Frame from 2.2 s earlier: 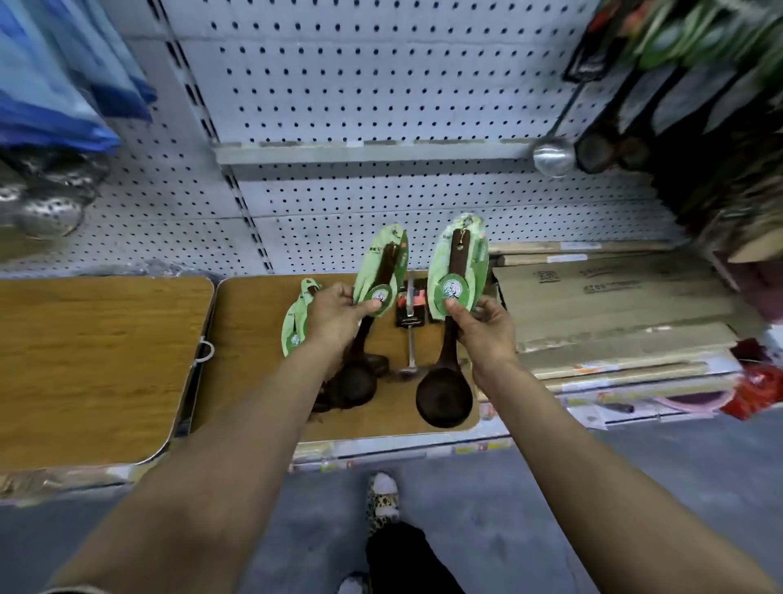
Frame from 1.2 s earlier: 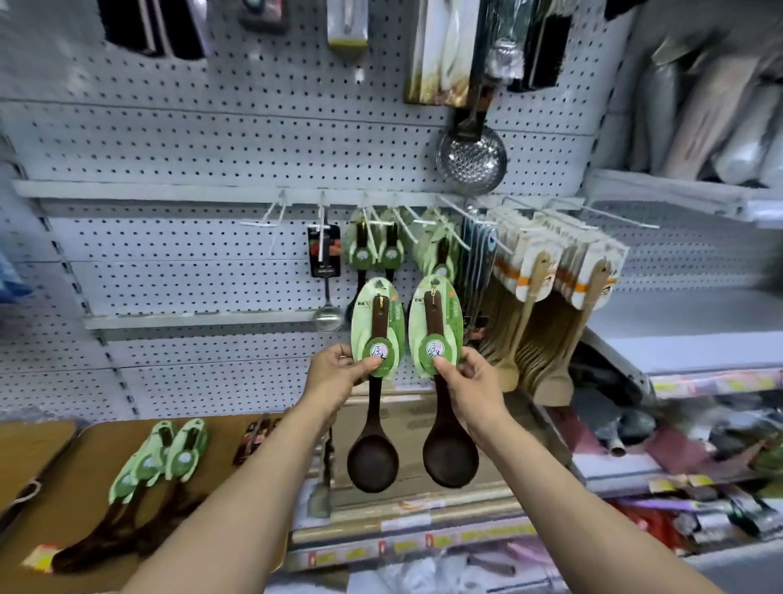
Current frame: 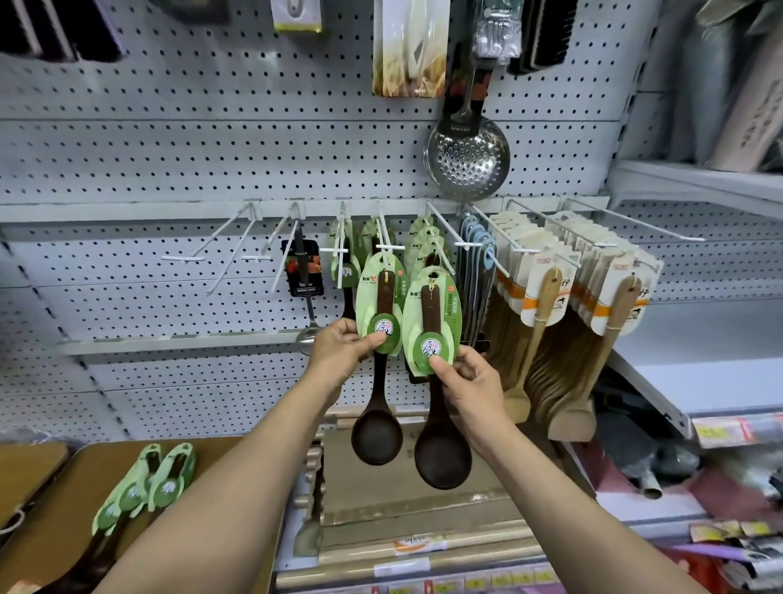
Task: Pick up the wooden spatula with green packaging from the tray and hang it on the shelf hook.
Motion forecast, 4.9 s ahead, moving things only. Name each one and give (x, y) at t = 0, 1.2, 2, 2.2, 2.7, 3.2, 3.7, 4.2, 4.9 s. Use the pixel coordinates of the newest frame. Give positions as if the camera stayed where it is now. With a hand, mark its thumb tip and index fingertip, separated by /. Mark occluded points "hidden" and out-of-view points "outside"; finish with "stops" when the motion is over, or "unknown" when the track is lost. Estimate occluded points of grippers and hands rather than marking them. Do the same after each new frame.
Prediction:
wooden spoon with green card: (380, 355) (382, 295) hidden hidden hidden hidden hidden hidden hidden
wooden spoon with green card: (436, 376) (433, 369) (401, 375) (395, 363) (384, 320) (382, 317) (349, 321) hidden hidden
left hand: (383, 339)/(370, 334) (372, 287)/(349, 288) (394, 316)/(384, 312) (388, 308)/(381, 304) (385, 281)/(377, 276) (388, 277)/(376, 281) (291, 348)/(273, 308) outside outside
right hand: (431, 358)/(434, 349) (428, 356)/(432, 345) (395, 355)/(395, 347) (388, 344)/(390, 339) (381, 312)/(386, 308) (384, 310)/(389, 308) (357, 347)/(383, 306) (69, 415)/(105, 324) outside

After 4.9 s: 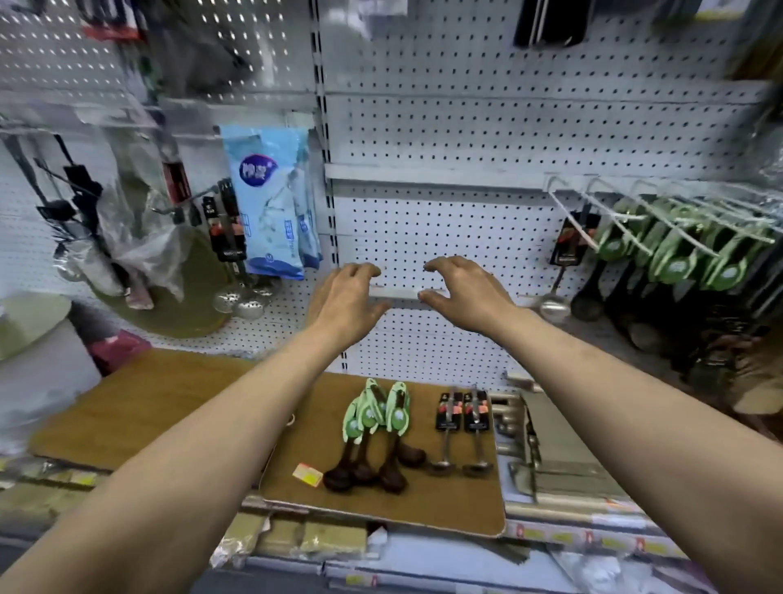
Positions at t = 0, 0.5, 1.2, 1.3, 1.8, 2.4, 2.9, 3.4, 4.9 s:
wooden spoon with green card: (389, 424) (389, 424) (389, 424) (389, 424) (389, 421) (395, 416) (439, 394) (555, 383) outside
wooden spoon with green card: (395, 436) (395, 436) (395, 436) (393, 432) (420, 417) (433, 421) (483, 419) (638, 379) outside
left hand: (388, 303)/(375, 275) (376, 388)/(364, 376) (376, 410)/(365, 407) (376, 408)/(365, 407) (391, 405)/(366, 401) (396, 399)/(383, 393) (442, 374)/(431, 364) (564, 355)/(553, 339) outside
right hand: (420, 294)/(427, 268) (407, 391)/(418, 385) (386, 414)/(397, 418) (389, 413)/(398, 415) (420, 396)/(424, 396) (431, 398)/(433, 399) (483, 387)/(490, 393) (647, 351)/(648, 352) outside

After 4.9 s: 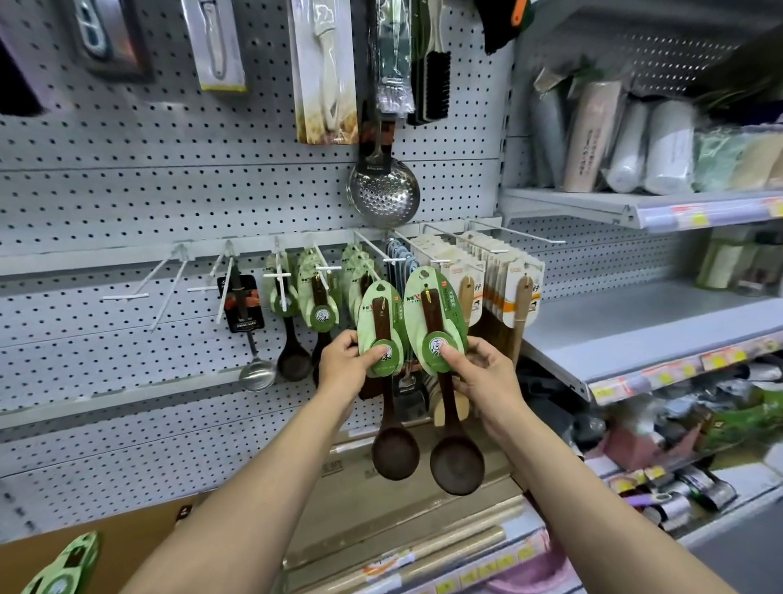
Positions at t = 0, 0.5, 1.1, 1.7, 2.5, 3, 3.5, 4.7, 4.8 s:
wooden spoon with green card: (387, 377) (346, 383) (338, 374) (329, 351) (325, 342) stops
wooden spoon with green card: (444, 377) (408, 369) (387, 368) (380, 364) (341, 391) (297, 410) (296, 393) (260, 330) (262, 325)
left hand: (385, 350)/(375, 342) (341, 359)/(331, 349) (333, 350)/(323, 341) (328, 329)/(318, 321) (287, 318)/(288, 332) (288, 347)/(276, 346) (292, 348)/(285, 342) (284, 301)/(269, 296) (283, 298)/(270, 294)
right hand: (441, 347)/(442, 343) (404, 342)/(407, 338) (387, 341)/(391, 336) (384, 342)/(387, 337) (338, 363)/(343, 358) (297, 379)/(300, 376) (301, 376)/(307, 378) (275, 323)/(284, 324) (275, 320)/(284, 321)

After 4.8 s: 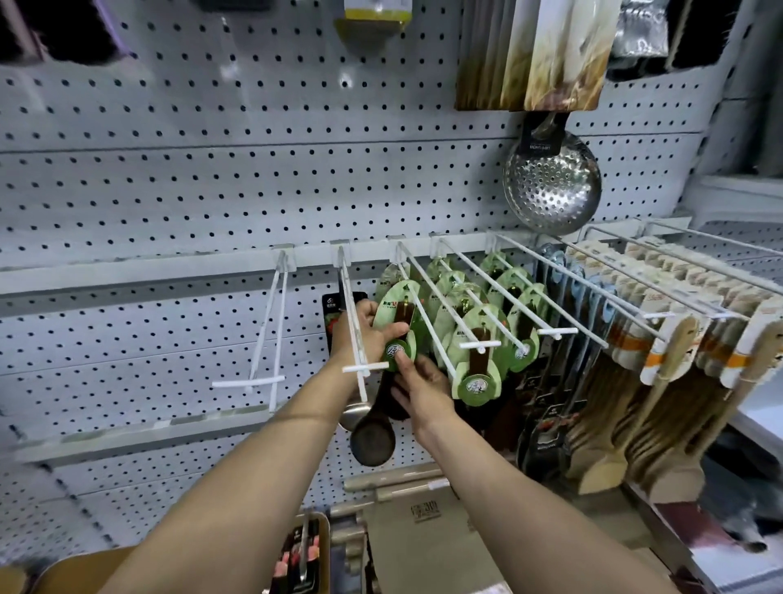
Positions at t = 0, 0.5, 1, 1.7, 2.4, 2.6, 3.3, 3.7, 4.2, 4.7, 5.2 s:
left hand: (412, 329)/(391, 320) (376, 374)/(361, 355) outside/(123, 501) outside outside outside outside outside outside outside outside/(335, 590)
right hand: (395, 355)/(399, 351) (390, 381)/(407, 377) (265, 571)/(297, 460) outside outside outside outside outside/(189, 593) outside outside outside/(488, 575)

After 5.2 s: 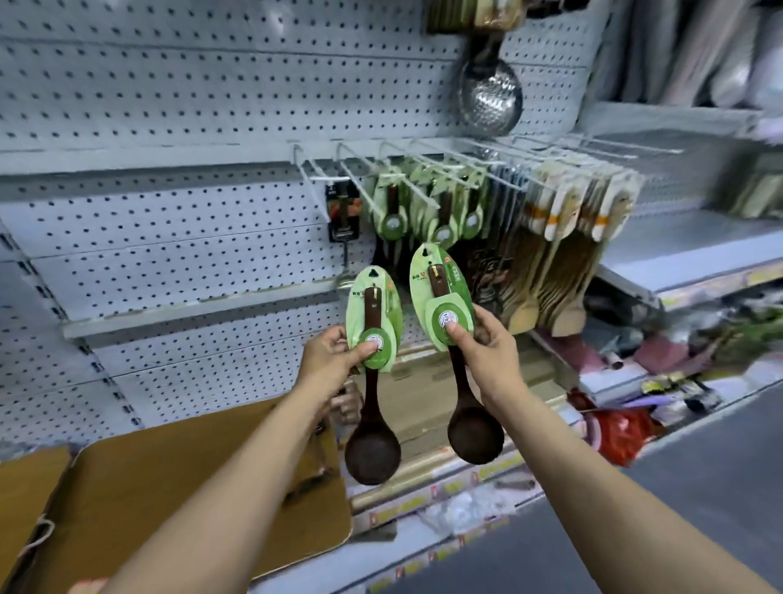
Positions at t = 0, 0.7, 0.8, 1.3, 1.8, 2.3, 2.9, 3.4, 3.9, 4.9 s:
wooden spoon with green card: (372, 372) (484, 308) (479, 307) (459, 306) (426, 274) (398, 250) (419, 244) (419, 244) hidden hidden
wooden spoon with green card: (453, 352) (548, 311) (548, 307) (531, 299) (499, 283) (483, 273) (482, 290) (456, 301) (440, 292) (409, 268)
left hand: (375, 346)/(365, 339) (470, 281)/(460, 272) (465, 278)/(454, 271) (442, 277)/(437, 270) (417, 252)/(410, 247) (397, 237)/(388, 231) (387, 214)/(382, 227) (444, 233)/(436, 236) (434, 232)/(421, 231) (402, 256)/(374, 247)
right hand: (446, 327)/(455, 308) (541, 285)/(549, 263) (541, 281)/(550, 256) (523, 272)/(526, 250) (494, 257)/(496, 237) (480, 251)/(482, 233) (479, 271)/(482, 249) (451, 280)/(454, 262) (436, 270)/(438, 254) (430, 260)/(444, 260)

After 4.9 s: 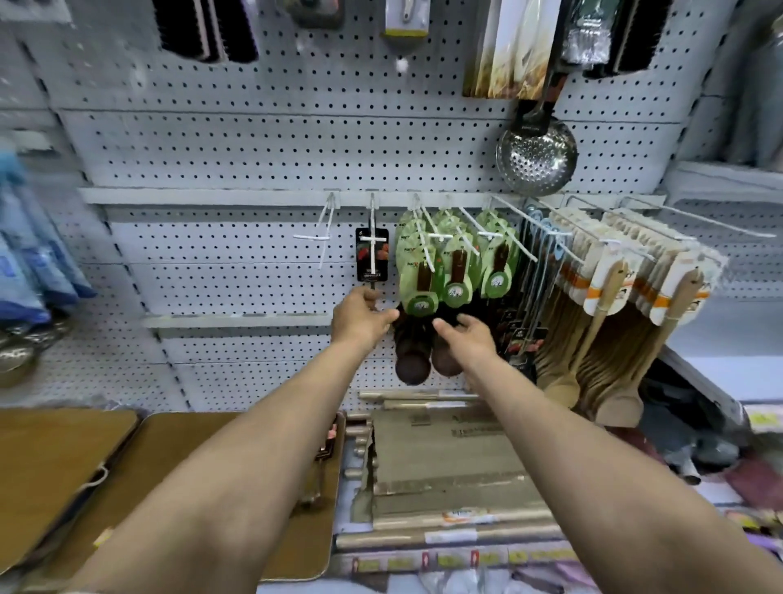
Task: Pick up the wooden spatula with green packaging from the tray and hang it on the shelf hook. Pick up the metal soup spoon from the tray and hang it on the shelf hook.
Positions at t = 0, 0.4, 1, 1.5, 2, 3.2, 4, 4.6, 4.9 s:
metal soup ladle with black card: hidden (289, 466) (289, 466) (289, 466) (289, 466) (289, 464) (293, 476) (252, 454) (260, 432)
metal soup ladle with black card: hidden (320, 461) (320, 461) (320, 461) (320, 461) (333, 450) (327, 455) (329, 445) (347, 405)
left hand: (395, 311)/(373, 297) (272, 294)/(259, 252) (74, 297)/(68, 253) (197, 347)/(190, 328) (279, 433)/(269, 431) (293, 447)/(277, 453) (299, 464)/(295, 462) (262, 435)/(260, 429) (270, 404)/(270, 397)
right hand: (430, 318)/(456, 317) (363, 280)/(398, 237) (128, 294)/(160, 236) (240, 360)/(261, 337) (314, 437)/(327, 445) (332, 435)/(331, 434) (328, 433)/(327, 435) (335, 412)/(329, 415) (351, 370)/(347, 376)

